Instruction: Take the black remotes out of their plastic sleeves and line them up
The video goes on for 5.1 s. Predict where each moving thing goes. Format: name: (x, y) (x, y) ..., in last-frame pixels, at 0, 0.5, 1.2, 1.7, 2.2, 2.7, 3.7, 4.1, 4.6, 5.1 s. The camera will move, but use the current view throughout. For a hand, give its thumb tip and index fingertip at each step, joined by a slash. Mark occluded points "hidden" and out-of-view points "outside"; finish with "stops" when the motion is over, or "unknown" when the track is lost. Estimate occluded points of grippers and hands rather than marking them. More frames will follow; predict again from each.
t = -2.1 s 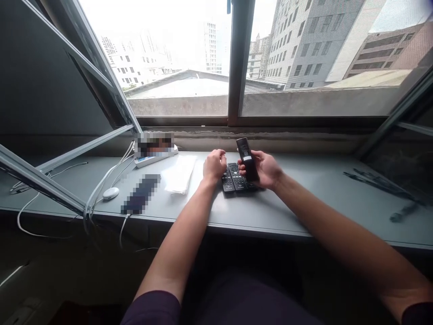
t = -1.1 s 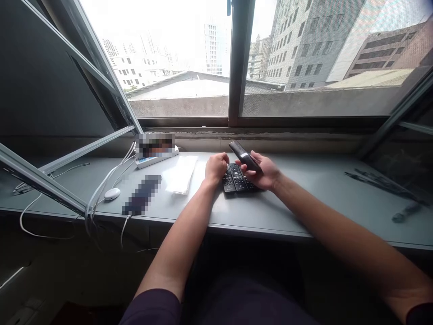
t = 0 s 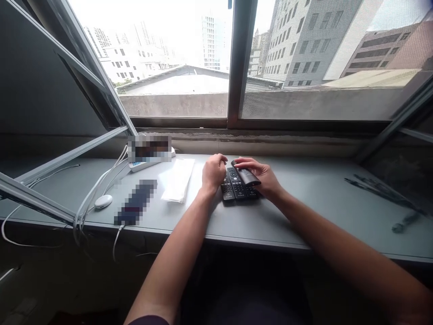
black remote control: (246, 174) (251, 167) (250, 161) (247, 160) (244, 172) (232, 173) (215, 185) stops
left hand: (220, 162)/(228, 163) (222, 164)/(228, 163) (223, 164)/(229, 163) (221, 165)/(228, 163) (218, 166)/(224, 163) (221, 154)/(223, 151) (217, 167)/(217, 164) (227, 168)/(226, 165) (231, 172)/(232, 168) (230, 171)/(231, 169)
right hand: (238, 177)/(237, 169) (238, 169)/(238, 157) (250, 156)/(242, 159) (249, 157)/(244, 160) (240, 170)/(241, 167) unknown

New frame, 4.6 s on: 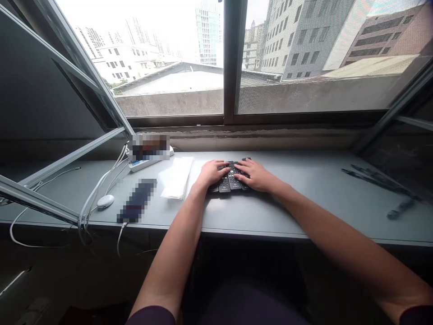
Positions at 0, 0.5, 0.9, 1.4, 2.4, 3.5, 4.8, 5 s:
black remote control: (214, 181) (213, 181) (213, 181) (212, 183) (209, 184) (205, 184) stops
clear plastic sleeve: (178, 177) (178, 177) (178, 177) (178, 177) (178, 177) (178, 176) (205, 135) (224, 148)
left hand: (229, 168)/(230, 164) (228, 167)/(229, 164) (227, 168)/(229, 165) (227, 169)/(229, 166) (224, 169)/(227, 168) (197, 166)/(190, 161) (210, 142)/(201, 119) (223, 140)/(204, 124)
right hand: (235, 175)/(233, 166) (236, 171)/(239, 154) (238, 171)/(237, 162) (238, 172)/(236, 167) (232, 175)/(230, 169) (234, 171)/(231, 168) (234, 169)/(231, 170) (233, 171)/(228, 170)

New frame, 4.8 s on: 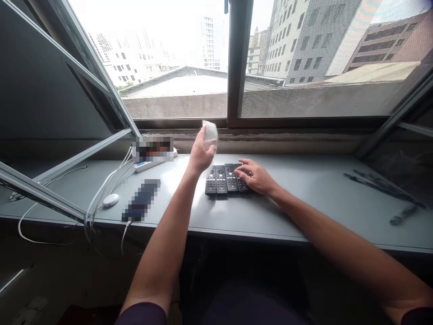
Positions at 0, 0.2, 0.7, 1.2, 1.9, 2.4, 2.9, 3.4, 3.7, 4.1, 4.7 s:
black remote control: hidden (252, 181) (252, 181) (252, 181) (252, 181) (252, 181) (252, 181) (252, 181) (252, 177) (257, 165) (257, 157)
clear plastic sleeve: (210, 137) (228, 150) (221, 150) (230, 161) (229, 158) (216, 161) (216, 161) (209, 153) (201, 151) (202, 150) (205, 150)
left hand: (213, 145)/(205, 122) (226, 142)/(208, 127) (207, 145)/(209, 140) (227, 155)/(231, 152) (227, 154)/(229, 150) (201, 153)/(205, 147) (195, 151)/(204, 147) (200, 148)/(205, 144) (194, 145)/(197, 142) (197, 146)/(198, 144) (202, 147)/(202, 144)
right hand: (237, 172)/(234, 172) (236, 173)/(231, 172) (243, 162)/(244, 151) (241, 165)/(234, 158) (237, 172)/(229, 164) (234, 178)/(228, 169) (234, 179)/(227, 172) (246, 164)/(244, 159) (247, 174)/(247, 161) (252, 159)/(254, 161) (258, 150)/(249, 153)

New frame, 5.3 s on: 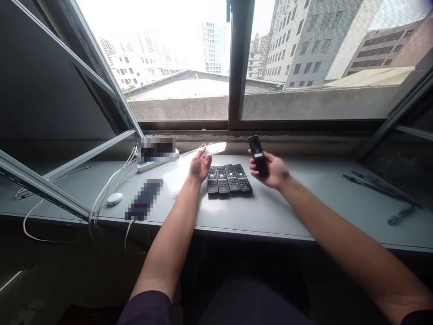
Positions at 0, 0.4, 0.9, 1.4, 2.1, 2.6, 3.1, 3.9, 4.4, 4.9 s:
black remote control: (258, 157) (260, 160) (252, 162) (254, 162) (255, 163) (250, 162) (250, 164) (249, 163) (246, 157) (248, 158)
right hand: (262, 152)/(252, 151) (262, 152)/(253, 152) (253, 158)/(248, 157) (255, 157)/(248, 157) (254, 157)/(247, 156) (253, 157)/(247, 157) (249, 162)/(249, 159) (247, 166)/(249, 160) (245, 164)/(245, 157) (244, 165)/(245, 159)

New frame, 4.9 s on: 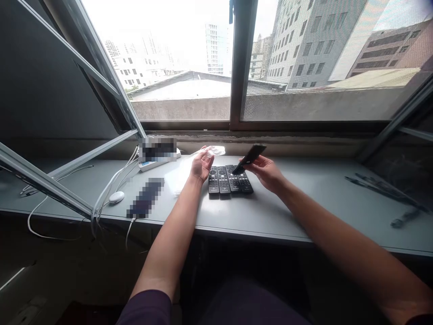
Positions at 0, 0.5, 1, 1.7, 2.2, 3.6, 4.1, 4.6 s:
black remote control: (249, 159) (241, 166) (252, 161) (246, 160) (245, 166) (235, 162) (237, 157) (237, 151)
clear plastic sleeve: (207, 151) (207, 151) (208, 151) (208, 151) (207, 152) (211, 154) (209, 153) (217, 147)
left hand: (207, 150)/(205, 145) (207, 150)/(205, 145) (207, 150)/(205, 145) (206, 150)/(204, 145) (207, 150)/(206, 146) (221, 153)/(221, 149) (220, 151)/(218, 149) (213, 148)/(212, 145)
right hand: (245, 166)/(246, 159) (244, 167)/(240, 164) (251, 156)/(252, 158) (248, 161)/(245, 159) (246, 165)/(247, 160) (244, 163)/(244, 164) (248, 160)/(251, 158) (253, 156)/(257, 153)

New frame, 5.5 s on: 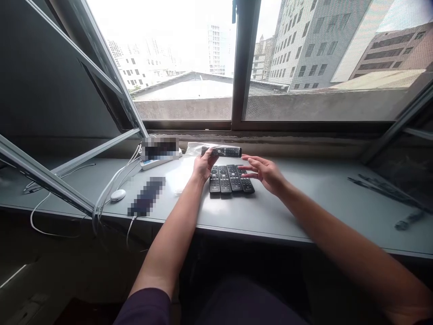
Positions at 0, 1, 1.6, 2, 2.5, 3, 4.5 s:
black remote control: (221, 152) (212, 151) (217, 151) (225, 158) (232, 154) (237, 149) (247, 146)
clear plastic sleeve: (214, 150) (219, 150) (223, 151) (229, 162) (234, 155) (241, 149) (249, 147)
left hand: (213, 148)/(211, 148) (217, 148)/(218, 148) (217, 147)/(216, 151) (227, 153)/(225, 157) (220, 148)/(221, 149) (223, 151)/(223, 149) (211, 144)/(218, 146)
right hand: (248, 160)/(243, 159) (249, 158)/(242, 158) (259, 151)/(253, 158) (245, 160)/(241, 173) (246, 162)/(240, 162) (265, 147)/(254, 146) (259, 149)/(258, 163)

